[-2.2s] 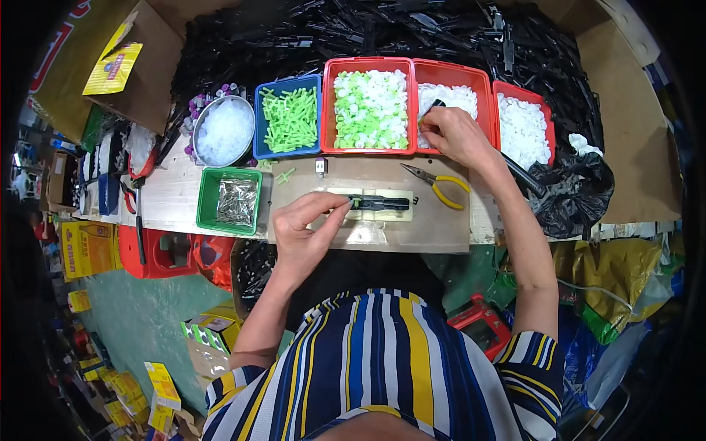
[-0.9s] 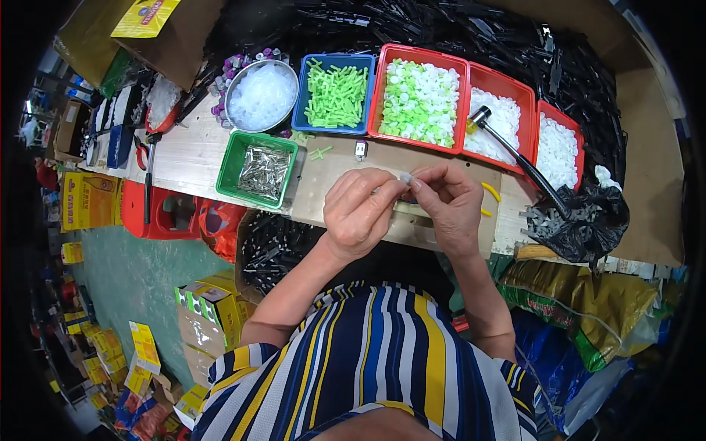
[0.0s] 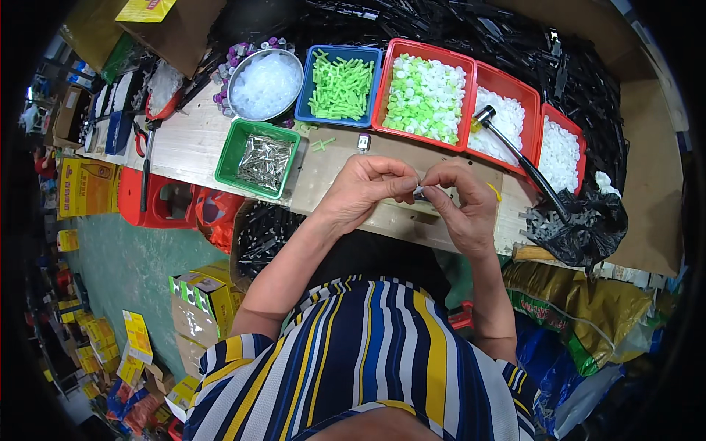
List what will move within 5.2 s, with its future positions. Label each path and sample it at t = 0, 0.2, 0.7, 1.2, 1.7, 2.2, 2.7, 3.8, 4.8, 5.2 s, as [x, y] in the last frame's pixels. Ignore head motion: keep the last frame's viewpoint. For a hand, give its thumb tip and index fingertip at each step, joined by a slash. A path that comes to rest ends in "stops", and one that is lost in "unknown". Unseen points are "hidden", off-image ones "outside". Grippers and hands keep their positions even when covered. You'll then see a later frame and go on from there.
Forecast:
small white plastic gear: hidden hidden hidden hidden hidden hidden hidden hidden [495, 153] [422, 178]
left hand: [409, 184]/[414, 180] [399, 183]/[401, 170] [393, 216]/[399, 202] [391, 216]/[403, 198] [387, 220]/[399, 197] [391, 220]/[399, 199] [390, 217]/[400, 198] [264, 157]/[263, 152] [407, 197]/[404, 196] [411, 198]/[411, 203]
right hand: [423, 191]/[426, 183] [422, 190]/[426, 183] [412, 193]/[415, 189] [413, 195]/[414, 191] [414, 196]/[412, 190] [414, 195]/[413, 185] [462, 164]/[460, 155] [564, 155]/[566, 147] [501, 159]/[503, 157] [428, 186]/[432, 181]

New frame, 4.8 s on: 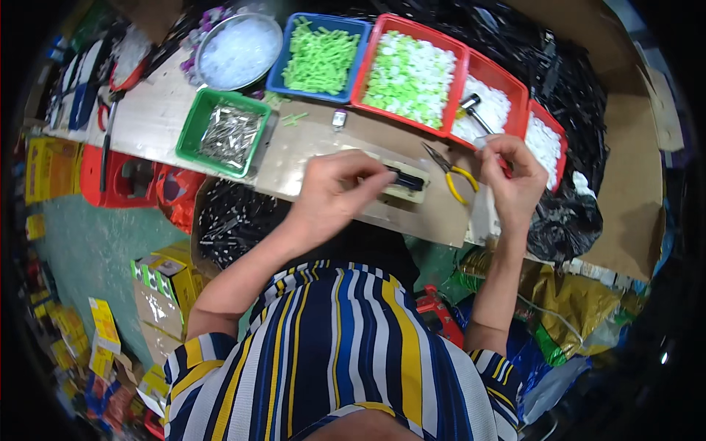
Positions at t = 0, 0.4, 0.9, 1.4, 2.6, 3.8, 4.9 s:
small white plastic gear: [480, 143] [401, 161] [399, 166] [394, 165] [391, 166] [386, 182] [388, 180]
thin metal axle pin: hidden [396, 175] [395, 173] [390, 170] [387, 168] [379, 184] hidden
left hand: [386, 181]/[382, 180] [389, 182]/[388, 187] [387, 179]/[387, 185] [384, 179]/[386, 182] [384, 175]/[387, 178] [384, 197]/[382, 174] [374, 205]/[377, 181]
right hand: [486, 150]/[488, 148] [407, 171]/[412, 165] [405, 176]/[409, 170] [401, 172]/[404, 168] [396, 175]/[401, 169] [386, 196]/[388, 183] [395, 182]/[396, 177]

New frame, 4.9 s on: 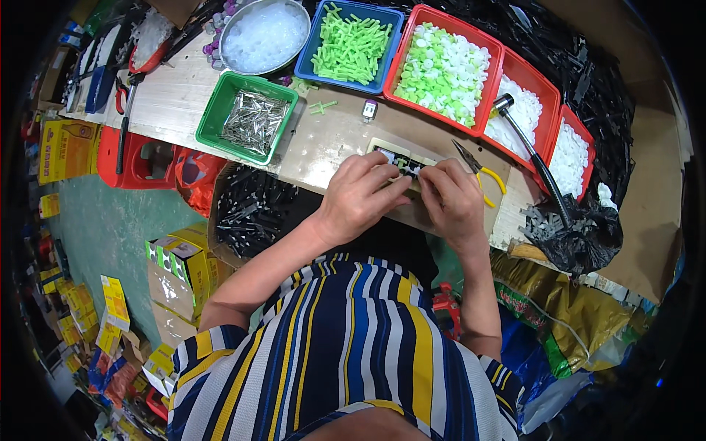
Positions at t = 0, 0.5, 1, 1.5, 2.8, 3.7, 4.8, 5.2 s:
green plastic cross-shaped lever: hidden hidden hidden hidden hidden hidden [333, 11] [280, 55]
flat grey plastic piece: hidden hidden hidden hidden hidden [526, 212] [513, 205] [511, 187]
left hand: [400, 201]/[405, 177] [406, 201]/[412, 176] [403, 202]/[412, 182] [404, 200]/[414, 178] [401, 199]/[412, 181] [409, 197]/[416, 178] [339, 32]/[335, 30] [273, 55]/[272, 52]
right hand: [423, 179]/[424, 174] [427, 180]/[427, 172] [426, 180]/[426, 172] [439, 172]/[438, 161] [431, 184]/[419, 166] [529, 222]/[530, 204] [508, 203]/[515, 196] [511, 191]/[515, 177]

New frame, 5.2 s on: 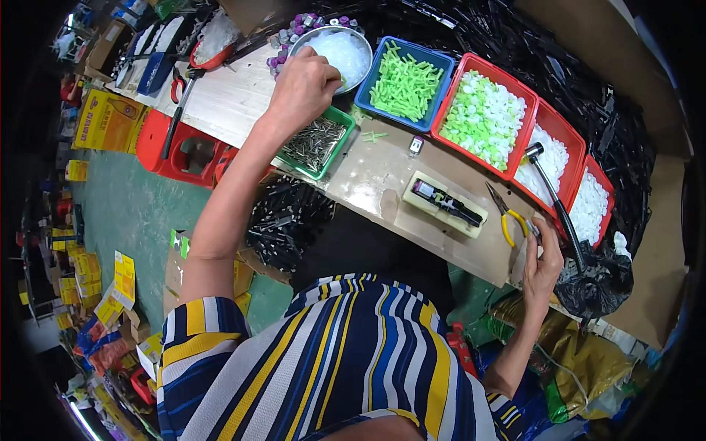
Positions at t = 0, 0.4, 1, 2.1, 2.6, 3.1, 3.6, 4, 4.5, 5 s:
green plastic cross-shaped lever: [342, 82] [377, 109] [452, 183] [451, 199] [459, 204] [461, 205] [463, 207] [458, 204] [460, 206] [467, 210]
flat grey plastic piece: [533, 229] [505, 214] [476, 203] [462, 207] [466, 215] [468, 215] [470, 218] [487, 225] [475, 220] [474, 222]
left hand: [337, 81]/[336, 77] [370, 106]/[368, 100] [435, 186]/[439, 176] [441, 197]/[443, 189] [446, 200]/[446, 196] [451, 200]/[454, 197] [450, 207]/[454, 201] [443, 195]/[446, 191] [447, 200]/[450, 195] [453, 210]/[458, 203]
right hand: [532, 233]/[537, 221] [504, 218]/[511, 208] [474, 211]/[482, 200] [460, 225]/[470, 207] [465, 230]/[475, 210] [465, 231]/[477, 212] [468, 237]/[480, 217] [480, 238]/[493, 219] [472, 237]/[485, 217] [469, 242]/[483, 220]

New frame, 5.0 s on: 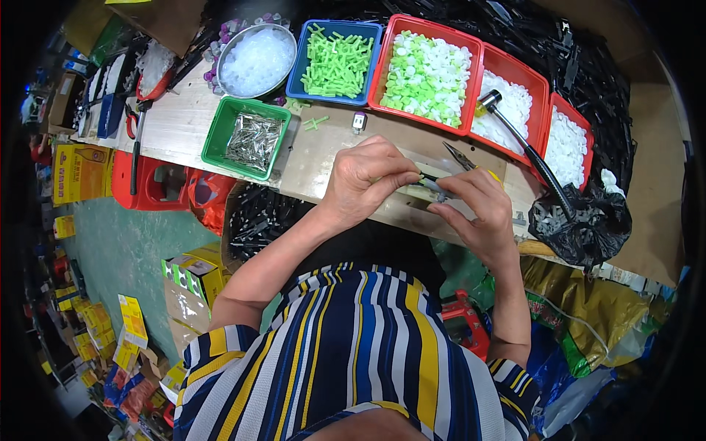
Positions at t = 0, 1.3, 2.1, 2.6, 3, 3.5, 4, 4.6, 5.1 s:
black plastic housing cover: hidden hidden hidden hidden hidden [572, 65] [561, 54] [422, 151] [408, 175]
left hand: [409, 179]/[412, 172] [397, 196]/[404, 179] [414, 183]/[418, 172] [412, 186]/[419, 175] [411, 184]/[415, 172] [407, 179]/[409, 170] [405, 144]/[405, 118] [397, 150]/[400, 158] [350, 139]/[347, 127]
right hand: [434, 210]/[443, 184] [433, 199]/[436, 176] [439, 199]/[443, 180] [440, 196]/[444, 181] [472, 182]/[477, 159] [567, 69]/[579, 75] [556, 53]/[558, 38] [453, 172]/[462, 132] [425, 191]/[429, 169]

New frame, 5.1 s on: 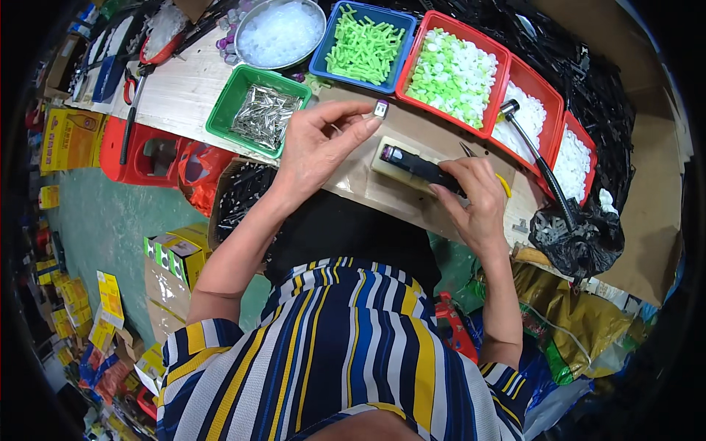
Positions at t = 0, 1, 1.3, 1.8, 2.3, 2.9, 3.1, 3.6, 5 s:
small mallet with black handle: [537, 155] [537, 155] [537, 155] [538, 157] [534, 182] [506, 213] [482, 207] [494, 194] [483, 215]
left hand: [376, 125]/[371, 113] [415, 197]/[427, 173] [414, 193]/[425, 172] [417, 190]/[425, 174] [416, 192]/[427, 173] [416, 192]/[426, 173] [415, 196]/[425, 176] [420, 202]/[430, 182] [405, 185]/[420, 165]
right hand: [439, 188]/[447, 167] [433, 185]/[434, 161] [430, 184]/[431, 158] [532, 159]/[540, 147] [532, 190]/[540, 182] [496, 219]/[507, 194] [480, 217]/[485, 193] [491, 201]/[496, 176] [477, 218]/[486, 195]

